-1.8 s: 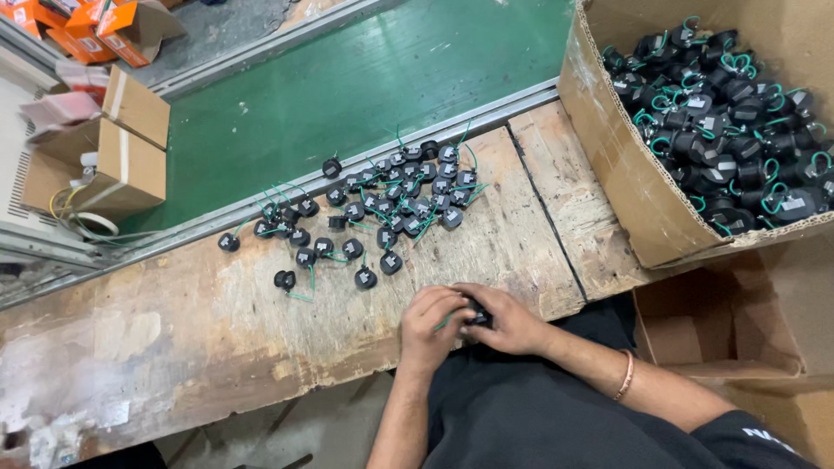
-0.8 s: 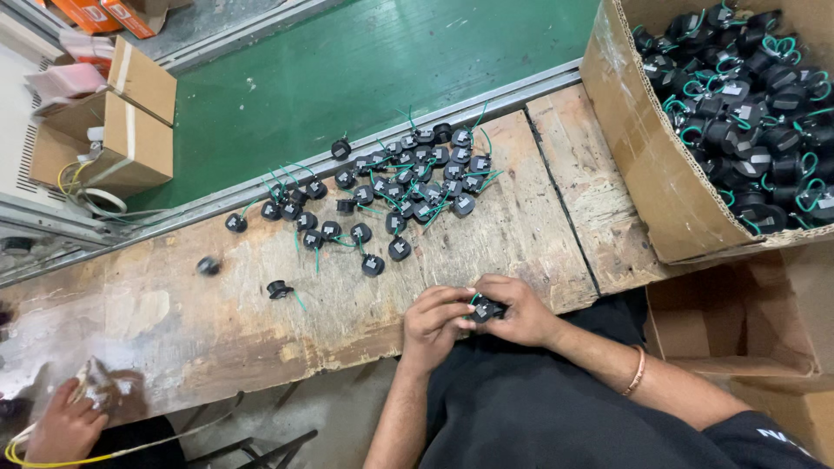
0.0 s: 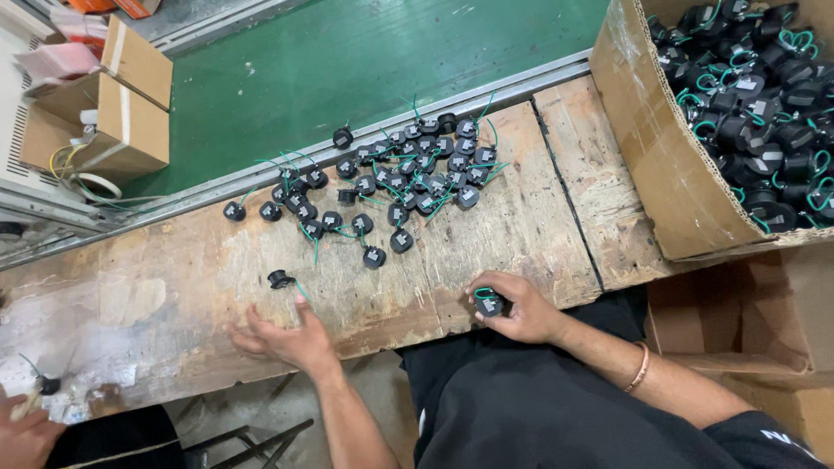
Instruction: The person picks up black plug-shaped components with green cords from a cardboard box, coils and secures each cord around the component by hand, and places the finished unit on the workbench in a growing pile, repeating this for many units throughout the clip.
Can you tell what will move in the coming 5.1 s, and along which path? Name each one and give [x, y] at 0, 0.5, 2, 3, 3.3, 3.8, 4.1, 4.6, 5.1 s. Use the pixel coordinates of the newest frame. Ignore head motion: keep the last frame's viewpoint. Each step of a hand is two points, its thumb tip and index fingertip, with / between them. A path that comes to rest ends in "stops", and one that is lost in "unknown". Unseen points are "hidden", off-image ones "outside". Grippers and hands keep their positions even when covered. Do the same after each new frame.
black round component with green cord: [279, 279] [341, 276] [489, 295] [498, 308] [508, 296] [505, 302] [500, 309] [510, 283] [512, 267]
black round component with green cord: [374, 257] [374, 257] [374, 257] [380, 254] [398, 278] [492, 306] [480, 311] [503, 285] [496, 263]
black round component with green cord: [401, 241] [401, 241] [401, 241] [401, 241] [401, 241] [401, 241] [401, 241] [401, 241] [449, 304]
left hand: [298, 299]/[252, 308] [354, 278]/[339, 267] [483, 286]/[483, 283] [404, 255]/[380, 241] [399, 271]/[392, 269] [488, 302]/[484, 293] [479, 299]/[459, 299] [397, 256]/[371, 243] [445, 280]/[440, 273]
right hand: [480, 315]/[472, 295] [480, 313]/[471, 291] [482, 322]/[482, 296] [480, 328]/[489, 310] [481, 314]/[482, 288] [482, 324]/[478, 296] [476, 323]/[471, 294] [498, 306]/[488, 283] [499, 289]/[485, 258]

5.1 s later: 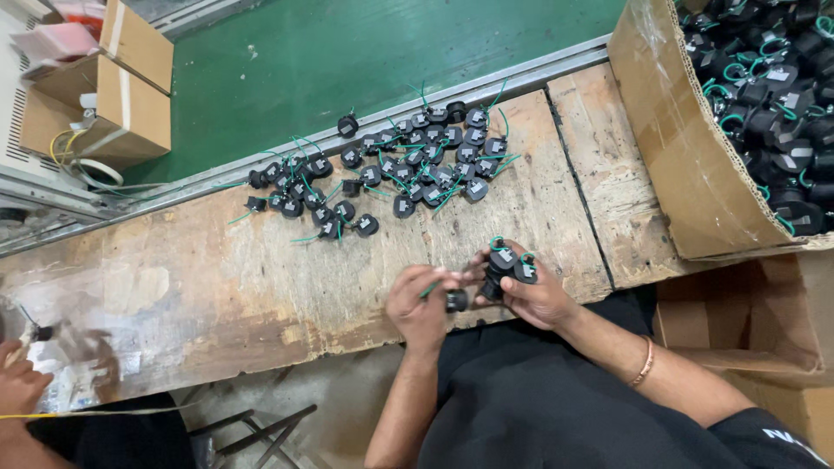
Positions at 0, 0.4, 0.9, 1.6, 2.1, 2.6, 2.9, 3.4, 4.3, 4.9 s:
black round component with green cord: [503, 258] [512, 264] [506, 275] [513, 265] [506, 256] [515, 254] [509, 265] [519, 252] [510, 255] [488, 262]
black round component with green cord: [455, 300] [491, 289] [487, 298] [490, 288] [477, 270] [485, 264] [480, 271] [491, 261] [483, 265] hidden
black round component with green cord: [366, 225] [366, 225] [366, 225] [385, 245] [465, 306] [490, 287] [484, 293] [494, 283] [490, 289] hidden
black round component with green cord: [330, 228] [330, 228] [330, 228] [330, 228] [330, 228] [330, 228] [330, 228] [330, 228] [393, 256] [466, 291]
black round component with green cord: hidden hidden hidden hidden hidden hidden hidden hidden [387, 237] [394, 257]
left hand: [451, 274]/[445, 267] [473, 283]/[476, 272] [484, 290]/[467, 287] [407, 245]/[387, 236] [460, 291]/[451, 283] [470, 284]/[472, 273] [478, 291]/[462, 286] [397, 257]/[386, 256] [373, 251]/[366, 243] [447, 275]/[431, 264]
right hand: [506, 284]/[491, 252] [510, 289]/[498, 259] [501, 301]/[492, 274] [508, 293]/[495, 261] [501, 289]/[489, 249] [502, 288]/[497, 247] [495, 298]/[490, 258] [511, 282]/[504, 244] [504, 285]/[495, 246] [500, 300]/[476, 247]

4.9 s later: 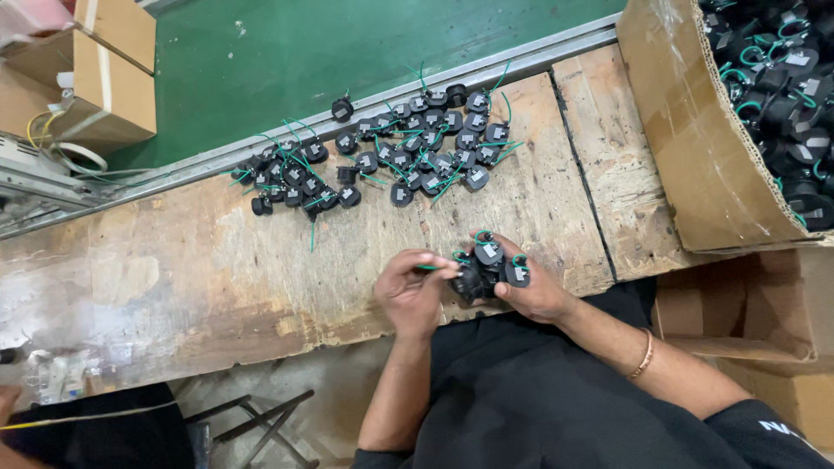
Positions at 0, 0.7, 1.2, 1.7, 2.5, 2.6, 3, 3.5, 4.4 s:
black round component with green cord: [517, 274] [512, 274] [525, 261] [526, 265] [527, 266] [527, 266] [556, 262] hidden hidden
black round component with green cord: [467, 283] [473, 276] [472, 272] [476, 280] [476, 281] [477, 280] [503, 276] hidden hidden
black round component with green cord: [392, 247] [402, 278] [403, 278] [405, 282] [383, 262] [380, 262] [389, 259] [395, 258] [387, 255]
left hand: [446, 265]/[429, 254] [486, 268]/[473, 266] [422, 262]/[401, 249] [423, 281]/[413, 266] [390, 248]/[390, 243] [392, 247]/[387, 244] [406, 249]/[394, 246] [415, 246]/[402, 246] [401, 242]/[391, 236]
right hand: [499, 291]/[475, 236] [480, 287]/[472, 240] [505, 267]/[494, 221] [504, 279]/[492, 230] [503, 282]/[492, 232] [504, 282]/[494, 233] [524, 275]/[521, 228] [770, 151]/[799, 103] [517, 296]/[497, 256]

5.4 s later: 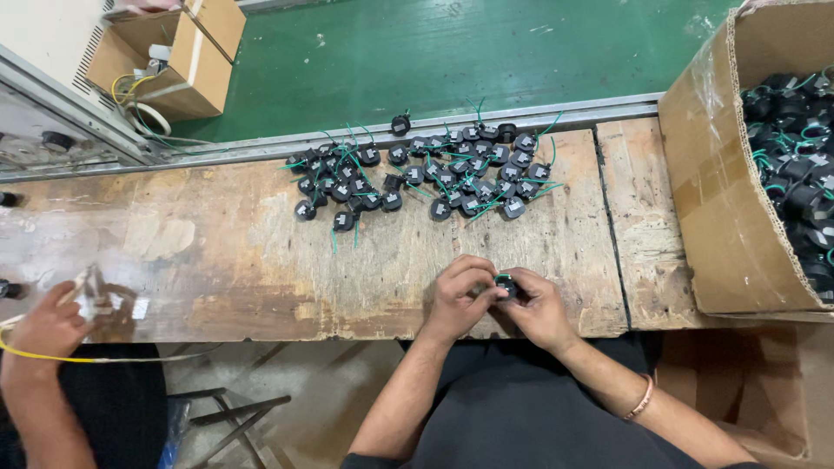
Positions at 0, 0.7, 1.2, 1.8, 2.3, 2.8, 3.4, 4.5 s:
black round component with green cord: [504, 287] [497, 300] [499, 302] [499, 303] [497, 305] [500, 305] [502, 306] hidden
black round component with green cord: [344, 221] [344, 221] [344, 221] [344, 221] [377, 221] [418, 255] [427, 274] [515, 298]
left hand: [505, 291]/[488, 284] [476, 271]/[431, 240] [444, 252]/[412, 228] [405, 242]/[377, 224] [389, 232]/[370, 218] [417, 271]/[427, 262] [430, 271]/[429, 253] [392, 269]/[378, 260]
right hand: [495, 298]/[494, 282] [492, 309]/[487, 290] [490, 312]/[485, 292] [489, 314]/[488, 297] [486, 316]/[486, 297] [489, 314]/[482, 294] [486, 316]/[480, 295] [495, 314]/[495, 292]

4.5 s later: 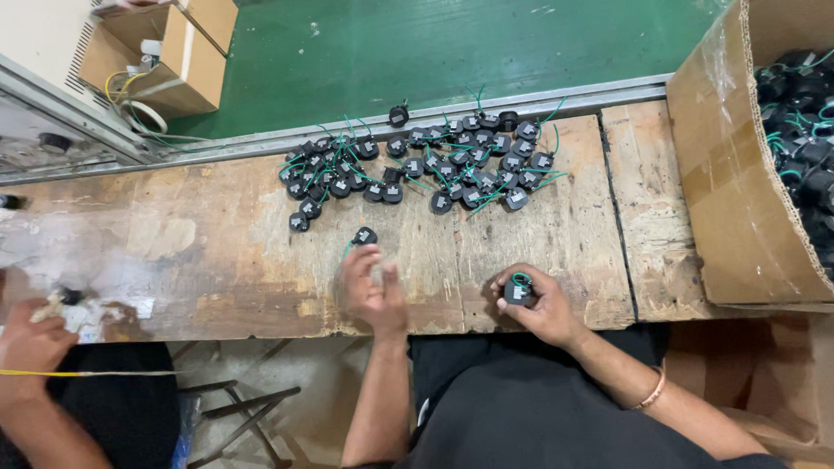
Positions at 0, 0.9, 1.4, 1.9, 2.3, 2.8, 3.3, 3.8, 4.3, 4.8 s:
black round component with green cord: [365, 237] [391, 241] [514, 303] [511, 310] [515, 309] [518, 316] [518, 313] [521, 311] [531, 306] [535, 310]
black round component with green cord: hidden hidden hidden hidden hidden [321, 231] [303, 248] [322, 238] [405, 243] [512, 302]
left hand: [394, 263]/[380, 254] [384, 249]/[383, 244] [496, 279]/[491, 264] [511, 303]/[488, 295] [447, 266]/[412, 244] [384, 229]/[368, 217] [319, 238]/[268, 230] [318, 245]/[293, 233] [390, 249]/[377, 239] [505, 298]/[512, 287]
right hand: [500, 306]/[499, 284] [496, 301]/[490, 285] [493, 320]/[492, 281] [493, 315]/[495, 293] [492, 317]/[501, 302] [488, 322]/[500, 311] [487, 321]/[500, 309] [490, 320]/[503, 308] [500, 319]/[494, 284] [501, 321]/[504, 291]

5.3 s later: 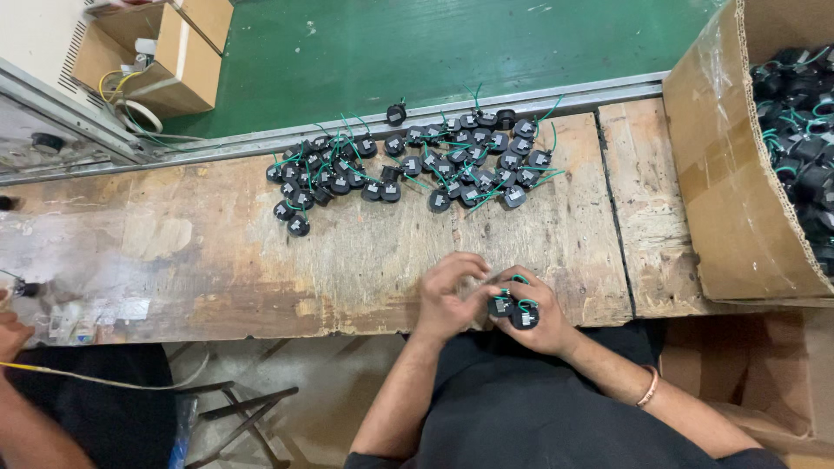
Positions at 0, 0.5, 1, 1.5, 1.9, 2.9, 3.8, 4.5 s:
black round component with green cord: [525, 317] [548, 298] [551, 290] [540, 289] [547, 293] [558, 275] [551, 293] hidden
black round component with green cord: [500, 306] [523, 293] [527, 284] [517, 272] [528, 276] [545, 256] [537, 274] [528, 306]
black round component with green cord: [371, 190] [390, 192] [392, 232] [501, 292] [505, 287] [516, 254] [507, 273] hidden
black round component with green cord: [390, 191] [400, 203] [412, 220] [412, 220] [412, 220] [476, 284] [510, 299] hidden
left hand: [493, 289]/[478, 281] [407, 217]/[396, 200] [386, 212]/[358, 199] [495, 269]/[489, 263] [495, 289]/[488, 281] [473, 270]/[470, 263] [502, 285]/[491, 285] [502, 298]/[524, 284]
right hand: [497, 320]/[494, 292] [514, 314]/[506, 294] [524, 305]/[511, 283] [512, 299]/[504, 270] [511, 302]/[511, 273] [538, 283]/[532, 247] [519, 306]/[523, 271] [498, 320]/[497, 289]

